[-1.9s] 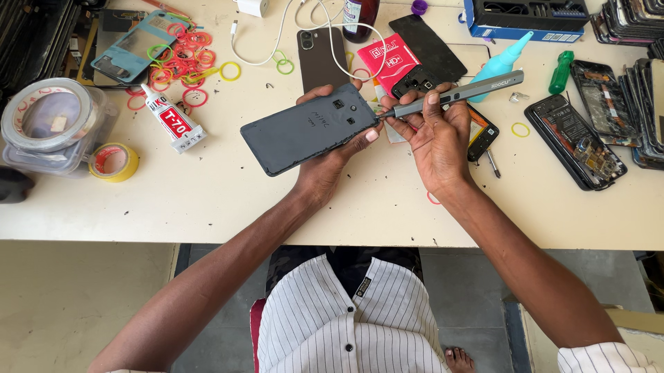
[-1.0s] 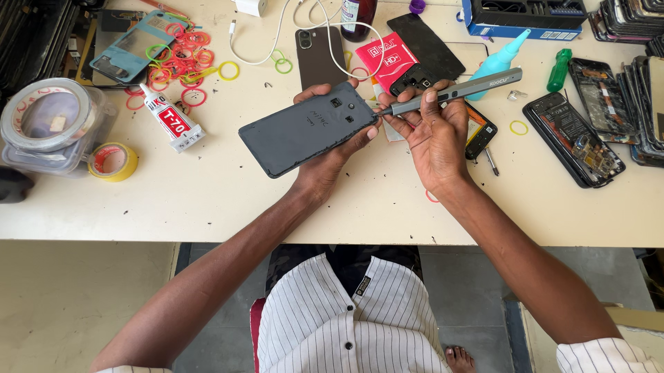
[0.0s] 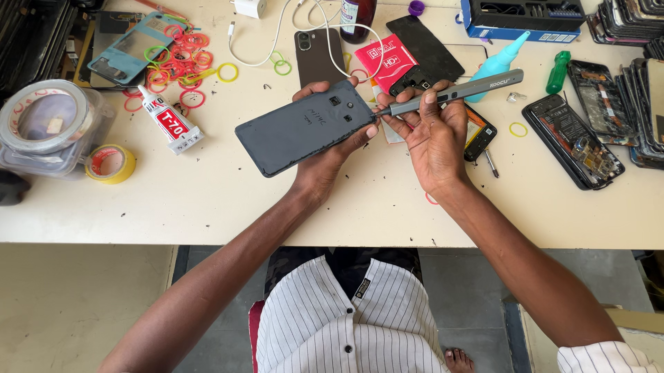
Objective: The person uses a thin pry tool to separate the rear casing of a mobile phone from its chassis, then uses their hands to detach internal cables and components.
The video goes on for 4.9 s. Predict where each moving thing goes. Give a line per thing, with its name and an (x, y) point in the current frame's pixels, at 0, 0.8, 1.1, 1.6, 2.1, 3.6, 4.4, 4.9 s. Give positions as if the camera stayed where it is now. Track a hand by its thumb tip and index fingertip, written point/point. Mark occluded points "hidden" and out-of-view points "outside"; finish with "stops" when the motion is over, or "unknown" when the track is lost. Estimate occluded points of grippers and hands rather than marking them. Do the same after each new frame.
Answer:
dark blue-gray phone back cover: (305, 128) (303, 115) (303, 125) (303, 126) (303, 128) (300, 121) (299, 121) (320, 100)
gray pen-shaped electric tool: (450, 93) (457, 81) (452, 92) (451, 97) (449, 98) (449, 99) (457, 96) (473, 94)
left hand: (371, 133)/(328, 90) (376, 129)/(332, 73) (375, 135)/(330, 81) (371, 137)/(328, 85) (369, 141)/(328, 88) (369, 131)/(355, 110) (370, 130)/(327, 90) (261, 103)/(338, 81)
right hand: (429, 93)/(427, 90) (432, 81)/(434, 81) (430, 89)/(429, 89) (430, 95)/(429, 93) (425, 97)/(425, 96) (422, 100)/(424, 96) (429, 96)/(431, 92) (447, 88)/(451, 85)

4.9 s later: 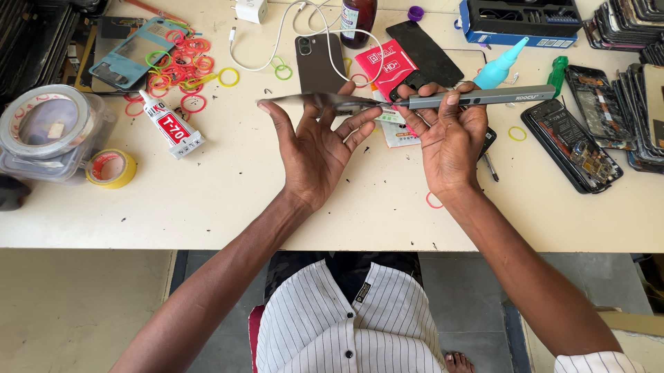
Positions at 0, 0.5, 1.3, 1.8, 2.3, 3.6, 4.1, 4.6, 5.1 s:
dark blue-gray phone back cover: (322, 103) (348, 164) stops
gray pen-shaped electric tool: (475, 97) (474, 91) (453, 97) (451, 100) (453, 97) (452, 98) stops
left hand: (262, 106)/(339, 84) (356, 124)/(345, 90) (357, 113)/(374, 124) (367, 125)/(370, 117) (362, 118)/(367, 121) (359, 118)/(368, 116) (355, 120)/(368, 111) (354, 118)/(363, 117) (353, 118)/(363, 113)
right hand: (449, 92)/(453, 88) (442, 91)/(449, 85) (430, 96)/(430, 95) (428, 96)/(427, 95) (431, 95)/(428, 95) (430, 97)/(428, 97) (428, 99)/(427, 98) (427, 99)/(425, 98) (424, 99)/(422, 100)

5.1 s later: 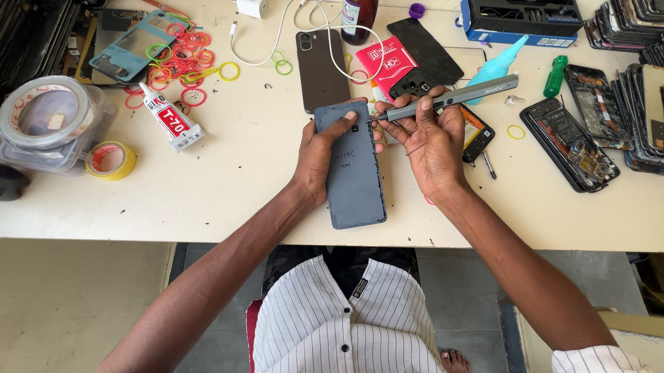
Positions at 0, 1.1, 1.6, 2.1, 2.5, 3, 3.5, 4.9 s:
left hand: (353, 115)/(362, 111) (350, 112)/(359, 108) (349, 109)/(357, 98) (348, 109)/(355, 98) (347, 109)/(354, 98) (346, 109)/(353, 97) (347, 109)/(354, 99) (340, 105)/(349, 111)

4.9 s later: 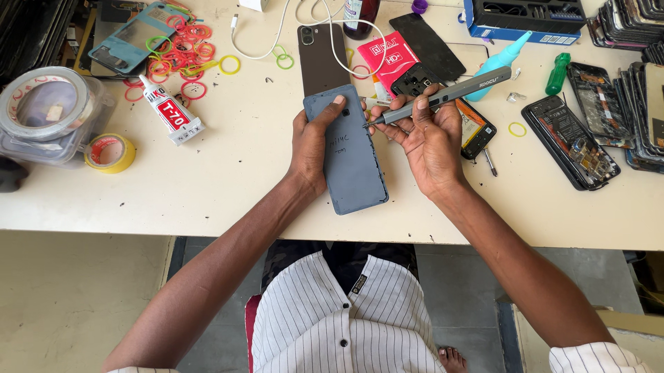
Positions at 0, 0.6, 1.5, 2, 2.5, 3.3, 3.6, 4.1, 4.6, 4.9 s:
dark blue-gray phone back cover: (347, 149) (347, 149) (349, 137) (347, 128) stops
left hand: (341, 100)/(350, 107) (341, 101)/(348, 105) (344, 111)/(350, 101) (341, 101)/(344, 90) (337, 100)/(340, 88) (338, 104)/(341, 90) stops

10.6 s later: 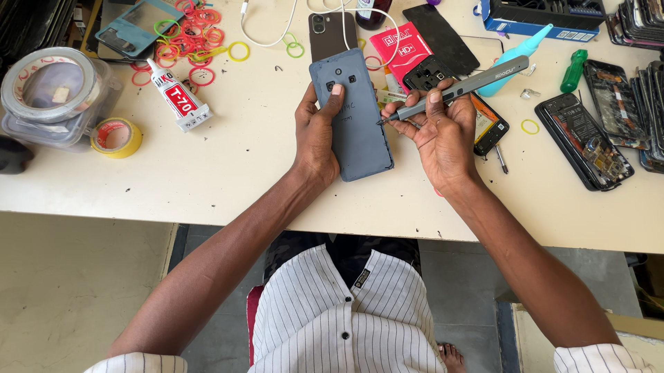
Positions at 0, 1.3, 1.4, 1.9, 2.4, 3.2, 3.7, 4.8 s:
dark blue-gray phone back cover: (352, 115) (352, 108) (354, 106) (351, 101) (352, 96) (350, 90) stops
left hand: (340, 85)/(344, 76) (355, 92)/(360, 87) (360, 112)/(365, 89) (360, 101)/(361, 92) (363, 94)/(364, 89) (362, 87)/(361, 83) stops

